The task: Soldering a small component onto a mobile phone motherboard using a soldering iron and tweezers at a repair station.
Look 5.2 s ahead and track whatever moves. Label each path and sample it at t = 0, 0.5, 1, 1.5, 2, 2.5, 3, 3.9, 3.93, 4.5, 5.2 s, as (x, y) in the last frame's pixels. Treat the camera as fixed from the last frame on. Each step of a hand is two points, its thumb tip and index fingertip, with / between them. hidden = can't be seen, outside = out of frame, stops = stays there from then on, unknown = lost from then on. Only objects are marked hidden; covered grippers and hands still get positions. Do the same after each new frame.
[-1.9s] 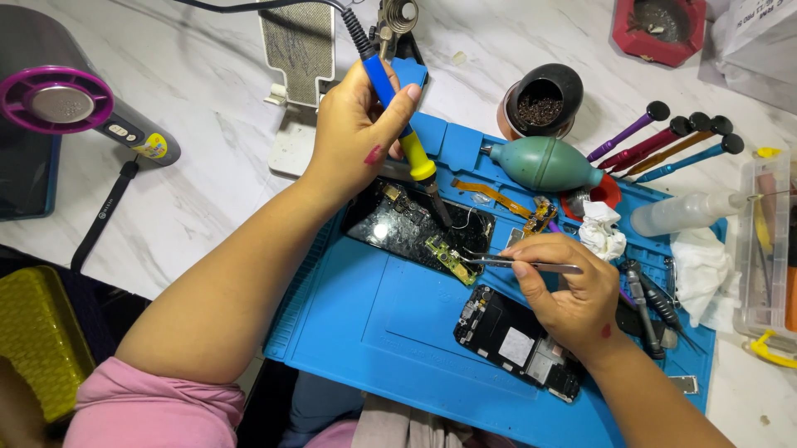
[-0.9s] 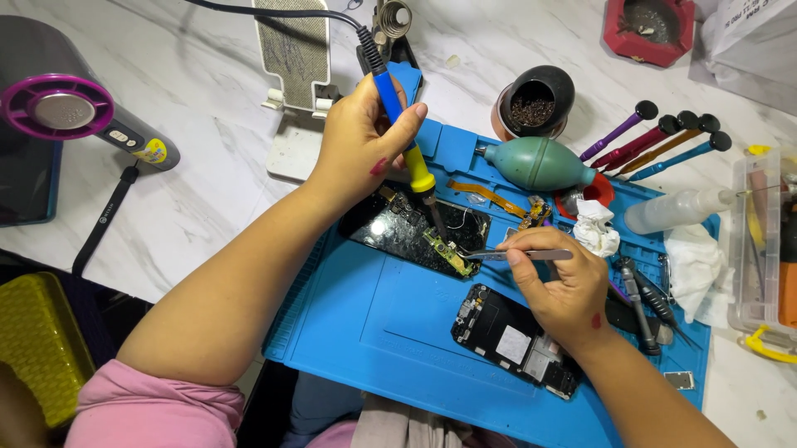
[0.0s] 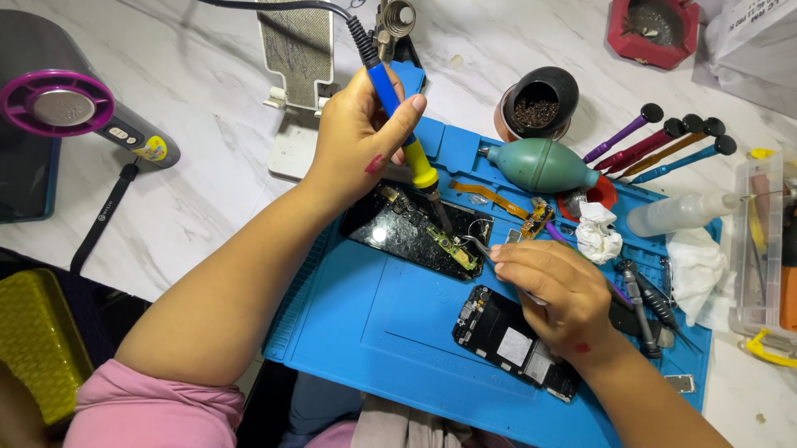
silver curved tweezers: (503, 265) (499, 269) (499, 272) (499, 271) (499, 272) (499, 272) (498, 272) (497, 271) (497, 271) (494, 272) (490, 275)
right hand: (506, 266)/(498, 271) (498, 268)/(491, 268) (503, 270)/(491, 273) (500, 272)/(492, 273) (502, 272)/(490, 273) (499, 271)/(491, 273) (504, 270)/(489, 273) (498, 270)/(488, 273) (497, 270)/(487, 273) (493, 270)/(485, 274) (487, 278)/(483, 281)

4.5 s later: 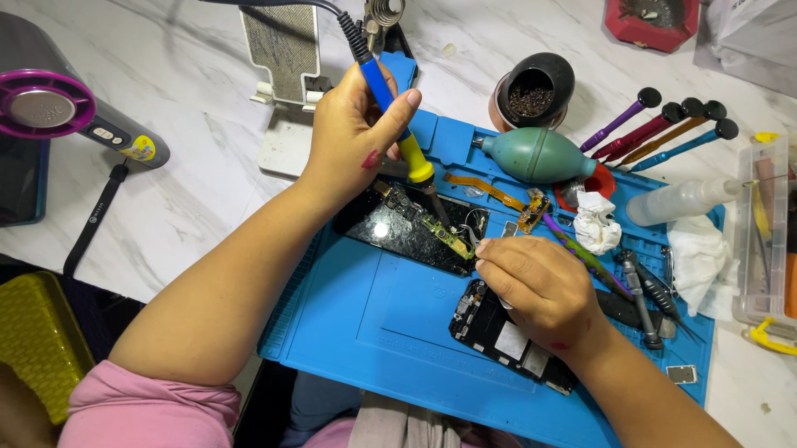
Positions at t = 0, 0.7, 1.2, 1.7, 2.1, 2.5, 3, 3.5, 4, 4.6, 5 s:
left hand: (416, 94)/(397, 105) (416, 94)/(394, 104) (415, 93)/(392, 105) (412, 89)/(389, 102) (412, 89)/(389, 102) (415, 91)/(392, 103) (412, 88)/(387, 101) (409, 87)/(391, 99) (410, 88)/(392, 89) (402, 80)/(383, 92) (407, 86)/(391, 90)

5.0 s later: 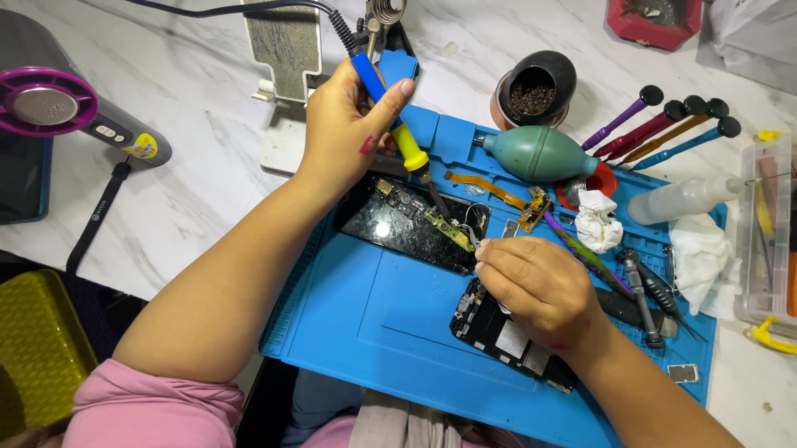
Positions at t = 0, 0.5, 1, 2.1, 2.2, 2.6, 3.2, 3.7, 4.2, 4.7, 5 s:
left hand: (409, 83)/(393, 87) (415, 89)/(390, 91) (420, 93)/(386, 100) (421, 99)/(389, 106) stops

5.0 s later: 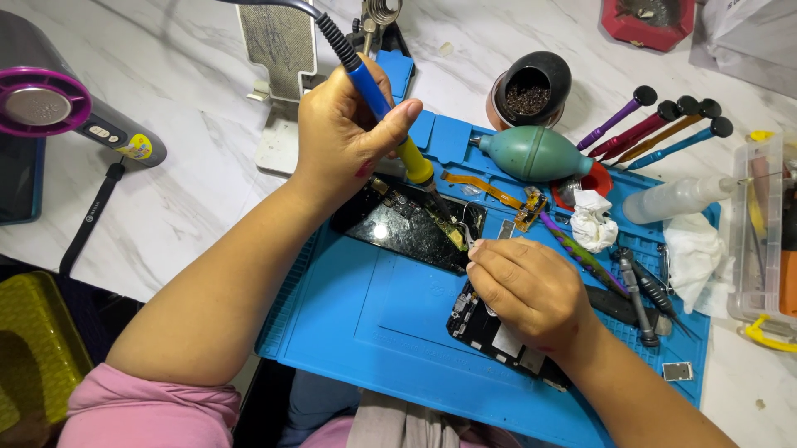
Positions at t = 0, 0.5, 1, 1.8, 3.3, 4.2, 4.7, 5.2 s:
silver curved tweezers: (478, 266) (477, 266) (513, 251) (497, 280) (510, 241) (501, 256) (501, 252) (513, 252)
small green circuit board: (451, 231) (451, 231) (451, 231) (444, 249) (442, 255) (441, 255) (440, 254) (449, 253)
left hand: (419, 105)/(386, 109) (417, 104)/(384, 108) (426, 112)/(393, 118) (421, 112)/(388, 116) (428, 119)/(395, 118) stops
right hand: (473, 265)/(472, 271) (474, 262)/(471, 271) (504, 246)/(505, 246) (485, 280)/(485, 277) (504, 239)/(504, 241) (497, 257)/(495, 255) (492, 248)/(493, 249) (508, 242)/(511, 244)

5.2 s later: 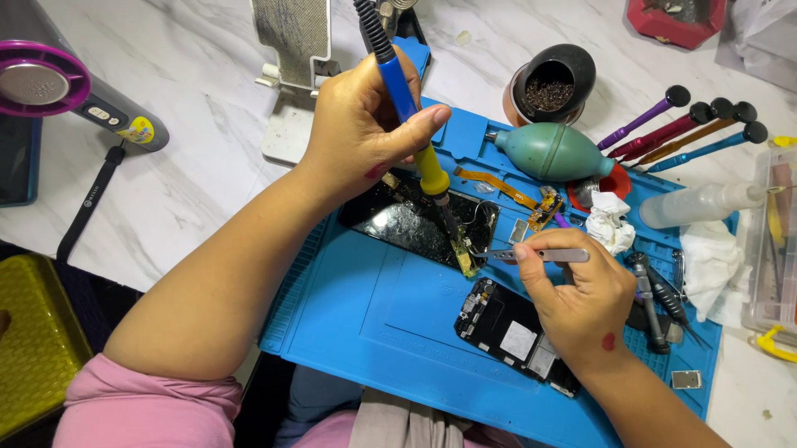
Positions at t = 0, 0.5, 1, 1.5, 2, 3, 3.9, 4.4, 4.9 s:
silver curved tweezers: (528, 255) (519, 272) (515, 281) (522, 269) (511, 255) stops
small green circuit board: (462, 254) (457, 255) (456, 254) (447, 257) stops
right hand: (523, 245)/(526, 246) (509, 262)/(512, 270) (506, 273)/(508, 280) (513, 272)/(515, 267) (502, 256)/(504, 254) stops

